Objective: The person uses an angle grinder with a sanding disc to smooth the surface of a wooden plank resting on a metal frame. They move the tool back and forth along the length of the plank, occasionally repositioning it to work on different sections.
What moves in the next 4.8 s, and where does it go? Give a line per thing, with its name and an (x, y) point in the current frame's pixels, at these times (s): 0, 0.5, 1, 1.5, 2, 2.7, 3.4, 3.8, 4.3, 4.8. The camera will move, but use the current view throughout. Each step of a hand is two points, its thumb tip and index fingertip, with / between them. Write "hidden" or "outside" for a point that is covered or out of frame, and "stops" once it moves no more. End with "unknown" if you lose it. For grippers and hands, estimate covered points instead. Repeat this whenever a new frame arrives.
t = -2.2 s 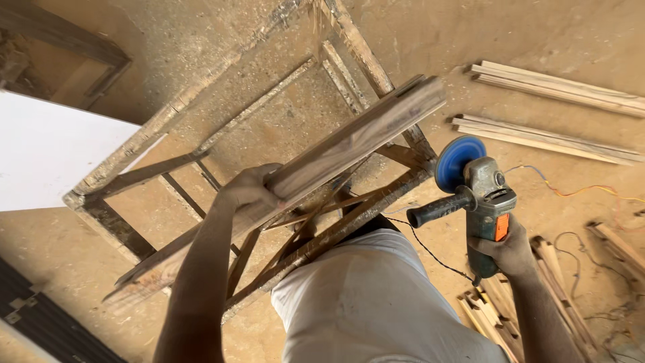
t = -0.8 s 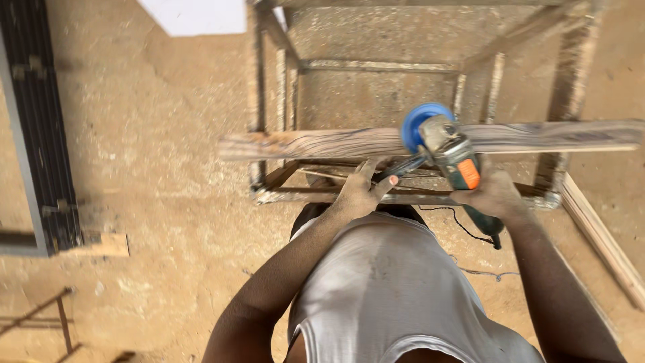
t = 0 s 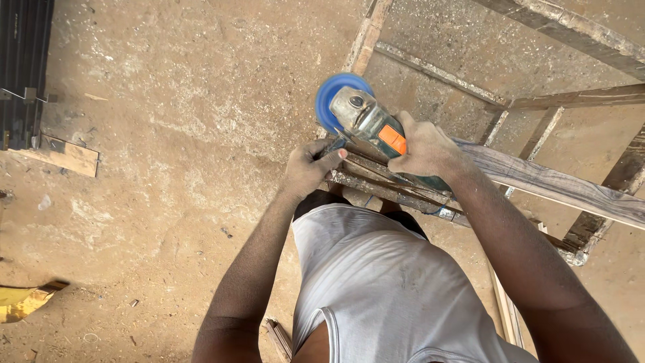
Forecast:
angle grinder with blue sanding disc: (371, 123) (428, 158) (496, 184) (555, 197) (612, 232) (615, 238) (567, 213) (515, 184) (417, 148) (386, 139)
left hand: (346, 152)/(341, 157) (402, 187)/(397, 185) (473, 205)/(460, 208) (528, 212)/(514, 208) (591, 235)/(578, 223) (593, 228)/(598, 225) (542, 212)/(532, 198) (488, 192)/(476, 178) (387, 171)/(383, 161) (356, 170)/(353, 158)
right hand: (395, 165)/(401, 125) (451, 197)/(454, 156) (506, 229)/(517, 191) (556, 240)/(568, 208) (600, 270)/(613, 249) (601, 274)/(607, 260) (566, 253)/(579, 230) (514, 227)/(527, 198) (434, 192)/(445, 157) (408, 181)/(416, 140)

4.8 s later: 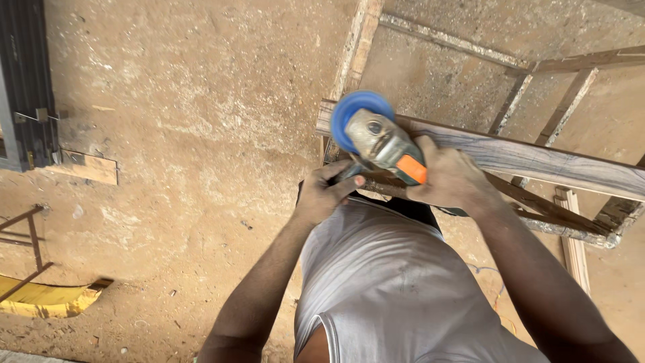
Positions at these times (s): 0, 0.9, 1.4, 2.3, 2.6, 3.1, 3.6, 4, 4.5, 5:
angle grinder with blue sanding disc: (391, 148) (450, 174) (529, 195) outside outside (551, 203) (461, 169) (430, 148) (450, 149) (533, 192)
left hand: (362, 181)/(359, 167) (418, 197)/(415, 183) (503, 211)/(496, 198) (622, 224)/(609, 212) outside (527, 224)/(518, 208) (432, 200)/(429, 183) (405, 181)/(400, 166) (418, 183)/(412, 166) (503, 214)/(497, 197)
right hand: (414, 189)/(422, 146) (466, 220)/(482, 182) (533, 240)/(548, 205) (628, 258)/outside outside (514, 198)/(533, 165) (471, 203)/(486, 147) (457, 189)/(461, 138) (472, 196)/(482, 153) (544, 237)/(557, 199)

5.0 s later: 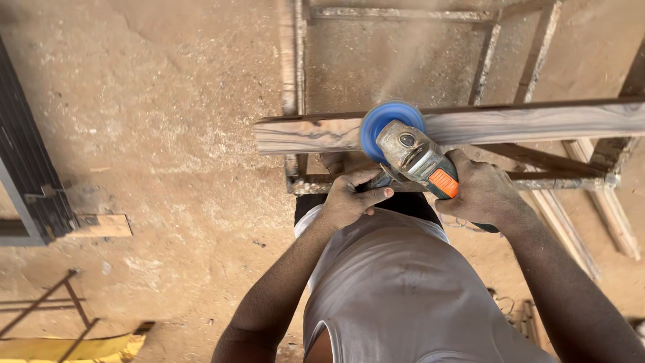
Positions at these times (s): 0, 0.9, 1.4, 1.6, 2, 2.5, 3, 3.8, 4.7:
angle grinder with blue sanding disc: (421, 161) (520, 157) (570, 153) (592, 155) outside (601, 154) (577, 164) (493, 151) (332, 145)
left hand: (390, 192)/(390, 174) (490, 178)/(480, 163) (540, 170)/(529, 161) (562, 170)/(553, 160) (628, 165)/(615, 158) (566, 156)/(567, 153) (550, 165)/(540, 154) (468, 168)/(459, 155) (311, 179)/(311, 166)
right hand: (442, 204)/(450, 161) (529, 202)/(542, 164) (571, 198)/(589, 164) (591, 200)/(605, 168) (637, 204)/outside (601, 200)/(613, 174) (577, 211)/(592, 187) (507, 197)/(514, 161) (359, 186)/(367, 135)

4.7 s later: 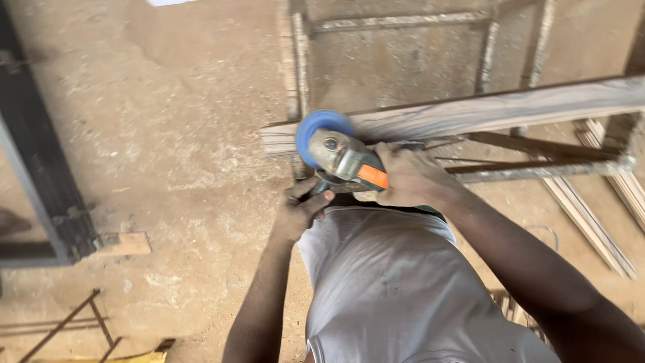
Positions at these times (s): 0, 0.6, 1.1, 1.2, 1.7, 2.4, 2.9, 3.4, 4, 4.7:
angle grinder with blue sanding disc: (350, 161) (522, 171) (626, 161) outside outside (441, 165) (358, 175) (477, 175) outside outside
left hand: (332, 194)/(331, 181) (489, 191)/(486, 173) (598, 175)/(583, 165) (622, 173)/(607, 164) outside (414, 203)/(404, 182) (345, 208)/(341, 196) (451, 203)/(446, 188) (637, 180)/(621, 166) outside
right hand: (377, 199)/(382, 150) (534, 216)/(547, 178) (622, 210)/(639, 173) (636, 209)/outside outside (460, 202)/(464, 137) (396, 204)/(389, 161) (506, 213)/(513, 169) outside outside

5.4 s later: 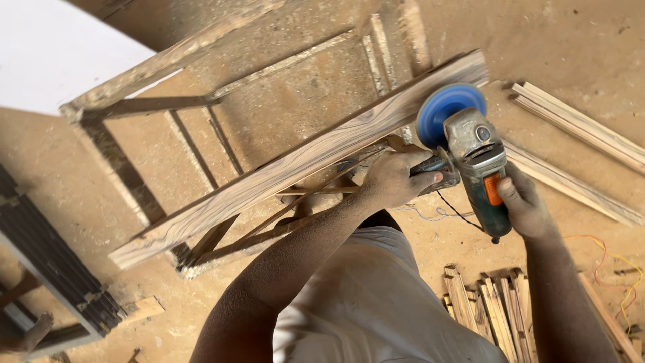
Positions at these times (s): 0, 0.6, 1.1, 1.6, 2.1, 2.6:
angle grinder with blue sanding disc: (481, 163) (297, 223) (181, 245) (326, 179) (481, 116) (535, 104)
left hand: (442, 181)/(432, 154) (258, 253)/(257, 234) (207, 294)/(214, 291) (234, 280)/(236, 279) (265, 246)/(261, 240) (272, 233)/(267, 228)
right hand: (500, 184)/(487, 162) (318, 244)/(321, 204) (210, 254)/(192, 222) (337, 203)/(343, 164) (467, 148)/(495, 111) (502, 139)/(515, 120)

